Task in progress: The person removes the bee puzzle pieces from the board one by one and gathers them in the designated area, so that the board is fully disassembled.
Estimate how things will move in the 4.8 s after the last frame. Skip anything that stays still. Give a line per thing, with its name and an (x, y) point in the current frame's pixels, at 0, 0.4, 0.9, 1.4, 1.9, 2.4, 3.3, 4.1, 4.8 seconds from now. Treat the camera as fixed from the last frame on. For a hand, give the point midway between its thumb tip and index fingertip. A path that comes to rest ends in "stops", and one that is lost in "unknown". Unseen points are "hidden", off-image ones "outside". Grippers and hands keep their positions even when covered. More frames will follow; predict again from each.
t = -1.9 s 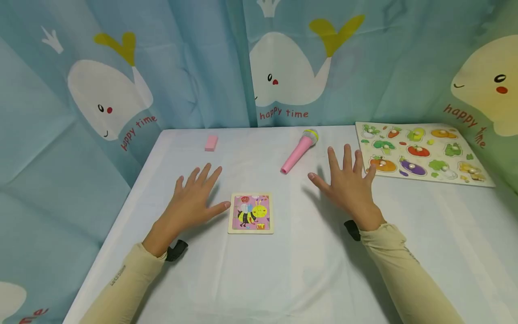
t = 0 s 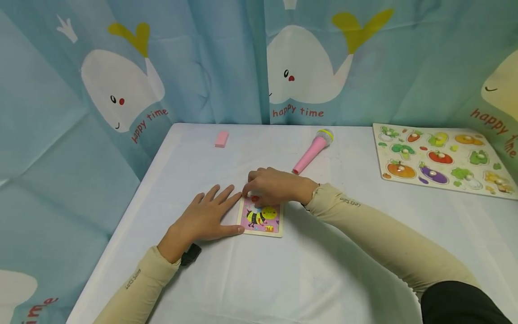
pink corner puzzle piece with red patch: (249, 201) (249, 201) (249, 201) (249, 201) (249, 201) (249, 199) (253, 199) (289, 196) (329, 194)
right hand: (259, 203) (259, 204) (260, 206) (259, 204) (260, 204) (256, 201) (263, 197) (303, 192) (341, 189)

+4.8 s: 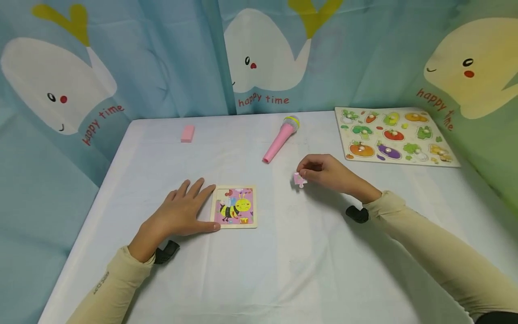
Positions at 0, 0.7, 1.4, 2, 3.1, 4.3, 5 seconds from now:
pink corner puzzle piece with red patch: (299, 179) (320, 173) (318, 173) hidden (317, 172) stops
right hand: (309, 173) (332, 169) (329, 167) (305, 168) (246, 188) (238, 197) (240, 192)

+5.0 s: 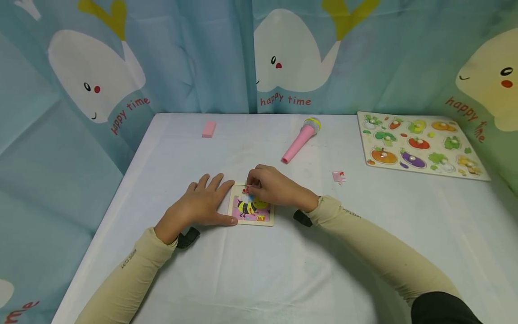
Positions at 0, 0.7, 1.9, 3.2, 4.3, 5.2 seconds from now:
pink edge puzzle piece with red patch: (250, 191) (250, 189) (284, 184) (333, 184) (357, 180) (352, 176)
right hand: (258, 190) (259, 187) (298, 182) (347, 182) (371, 180) (368, 174)

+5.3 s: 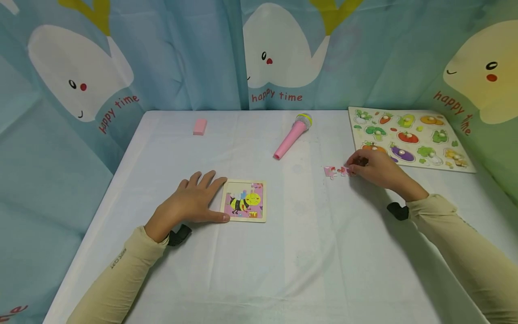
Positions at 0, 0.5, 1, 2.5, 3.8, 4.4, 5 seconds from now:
right hand: (358, 167) (341, 167) (318, 173) (265, 193) (264, 195) (267, 185) (276, 182)

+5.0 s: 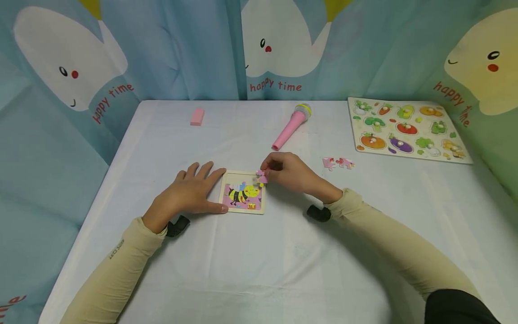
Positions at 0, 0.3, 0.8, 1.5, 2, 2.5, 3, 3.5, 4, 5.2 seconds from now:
pink corner puzzle piece with yellow tab: (261, 177) (273, 177) (300, 173) (335, 168) (360, 167) stops
right hand: (275, 174) (287, 172) (315, 168) (348, 163) (372, 162) (379, 161) (375, 159) (375, 158) (360, 153) (301, 161)

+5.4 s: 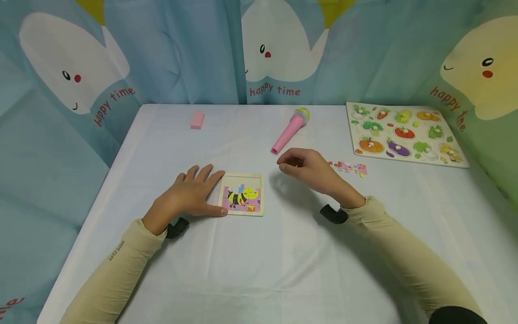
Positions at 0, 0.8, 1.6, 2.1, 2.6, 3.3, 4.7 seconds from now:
pink puzzle piece with bee tail: (229, 195) (229, 195) (231, 194) (231, 194) (235, 191) (263, 186) (328, 178)
right hand: (290, 167) (251, 184) (244, 193) (243, 189) (248, 187) (277, 184) (342, 177)

